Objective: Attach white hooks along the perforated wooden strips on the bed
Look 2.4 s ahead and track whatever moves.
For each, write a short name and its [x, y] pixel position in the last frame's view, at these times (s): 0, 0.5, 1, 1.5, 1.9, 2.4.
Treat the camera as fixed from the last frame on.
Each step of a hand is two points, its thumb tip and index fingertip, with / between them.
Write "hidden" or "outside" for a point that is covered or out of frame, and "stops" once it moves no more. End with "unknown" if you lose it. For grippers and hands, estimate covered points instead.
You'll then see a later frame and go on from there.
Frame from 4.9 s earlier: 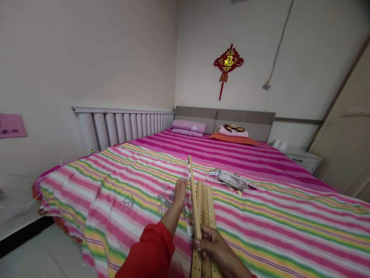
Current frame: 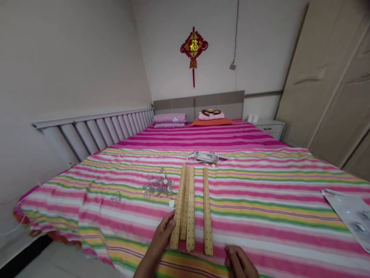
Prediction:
left hand: [175, 219]/[176, 210] [172, 228]/[174, 220] [172, 258]/[184, 238] [155, 228]/[171, 263] [158, 235]/[170, 274] [164, 223]/[170, 255]

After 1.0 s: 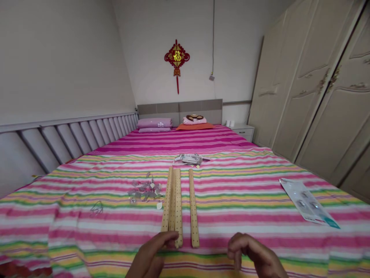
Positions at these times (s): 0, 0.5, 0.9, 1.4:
left hand: [162, 251]/[173, 233] [144, 229]/[161, 260] [148, 236]/[161, 271] [154, 224]/[160, 254]
right hand: [268, 268]/[232, 253] [249, 224]/[244, 259] [248, 235]/[248, 277] [246, 228]/[249, 267]

